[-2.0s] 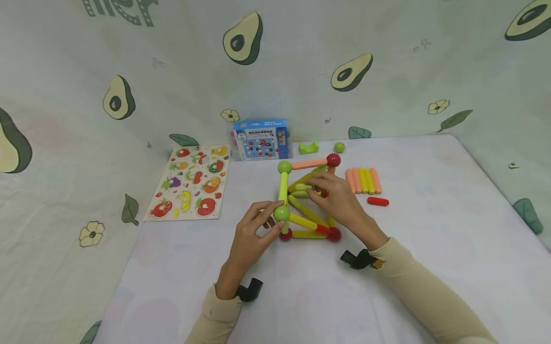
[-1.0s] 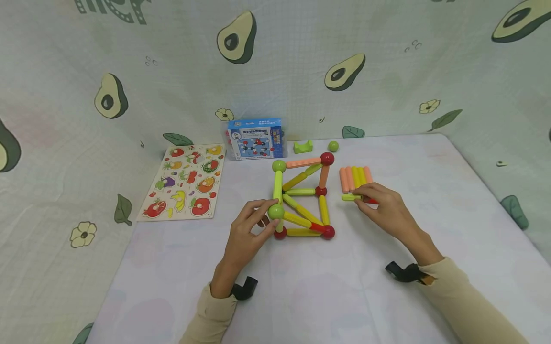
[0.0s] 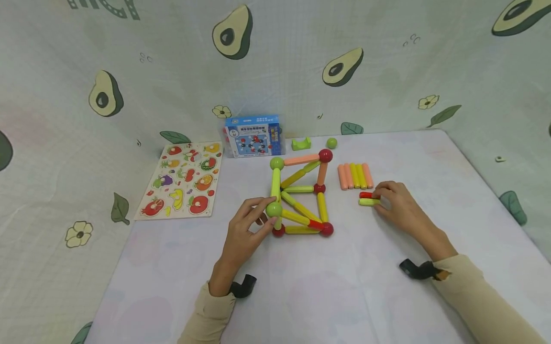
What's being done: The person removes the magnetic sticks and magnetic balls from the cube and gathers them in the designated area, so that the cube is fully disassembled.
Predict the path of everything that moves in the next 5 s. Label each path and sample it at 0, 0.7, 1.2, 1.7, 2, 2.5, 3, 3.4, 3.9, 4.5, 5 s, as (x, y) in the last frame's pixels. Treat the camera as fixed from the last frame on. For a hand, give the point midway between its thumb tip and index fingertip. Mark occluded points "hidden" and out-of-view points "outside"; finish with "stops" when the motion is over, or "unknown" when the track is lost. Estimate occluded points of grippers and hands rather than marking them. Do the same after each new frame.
short light green magnetic stick: (368, 202) (356, 198) stops
short red magnetic stick: (368, 195) (356, 192) stops
right hand: (379, 206) (366, 201) (349, 205) (329, 212) (321, 215) (316, 228) (332, 164) (325, 159) (321, 175) (317, 227) (318, 230)

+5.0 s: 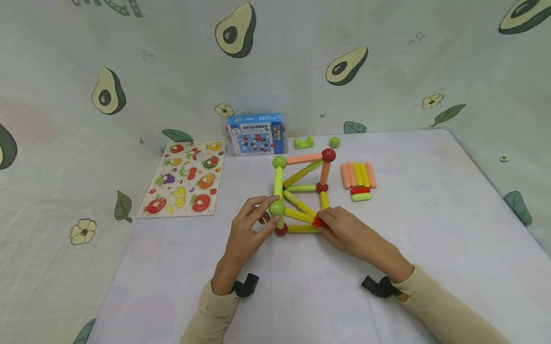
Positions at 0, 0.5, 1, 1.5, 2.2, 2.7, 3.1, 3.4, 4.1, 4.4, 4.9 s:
short red magnetic stick: (319, 223) (324, 219) (334, 204) (360, 198) (362, 202) stops
long yellow magnetic stick: (299, 216) (299, 216) (299, 216) (299, 216) (299, 216) (299, 216) (299, 216) (300, 217) (324, 204) (341, 194) (364, 177)
right hand: (321, 229) (325, 223) (335, 209) (364, 202) (368, 206) (333, 217) (311, 219) (309, 226) (335, 212) (351, 202) (375, 184)

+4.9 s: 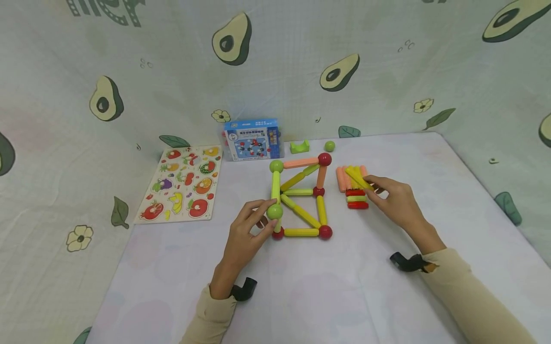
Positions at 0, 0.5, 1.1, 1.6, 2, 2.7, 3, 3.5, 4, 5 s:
long yellow magnetic stick: (358, 179) (376, 171) (375, 175) (371, 175) stops
right hand: (369, 186) (385, 179) (385, 178) (378, 181) (367, 184) (325, 161) (320, 163) (320, 164) (320, 164) (326, 167)

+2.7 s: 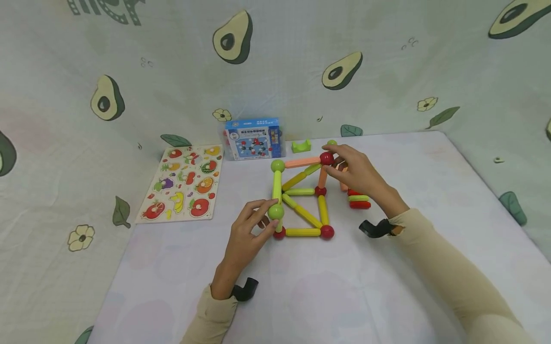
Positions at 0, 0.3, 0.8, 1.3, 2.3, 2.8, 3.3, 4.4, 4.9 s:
red magnetic ball: (326, 159) (326, 159) (326, 160) (329, 159) (333, 163) (330, 165) (344, 149) (377, 208) (379, 207)
short light green magnetic stick: (313, 168) (313, 168) (313, 168) (313, 168) (318, 170) (318, 168) (326, 152) (359, 209) (360, 209)
right hand: (327, 160) (321, 163) (322, 164) (322, 164) (328, 167) (326, 170) (340, 152) (369, 210) (374, 209)

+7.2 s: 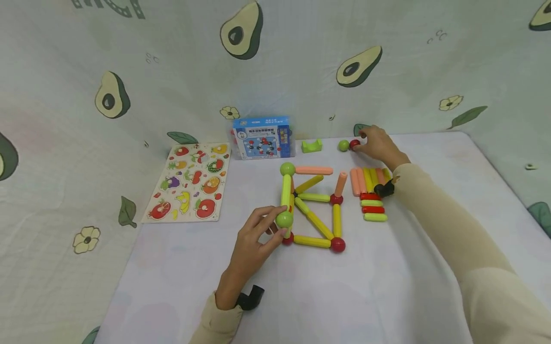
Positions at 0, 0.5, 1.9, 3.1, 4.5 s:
long pink magnetic stick: (341, 183) (341, 183) (364, 176) (399, 179) (397, 184)
right hand: (360, 141) (351, 174) (365, 183) (408, 182) (341, 239)

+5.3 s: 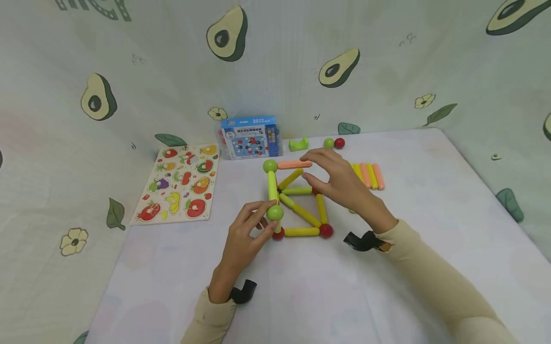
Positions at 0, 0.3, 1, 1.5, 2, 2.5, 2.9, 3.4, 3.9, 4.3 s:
long pink magnetic stick: (294, 164) (292, 167) (289, 173) (288, 175) (311, 171) (349, 172) (369, 172) (381, 173) (387, 175) (386, 176)
right hand: (304, 170) (290, 166) (290, 174) (292, 181) (312, 171) (351, 168) (372, 168) (386, 168) (392, 170) (390, 173)

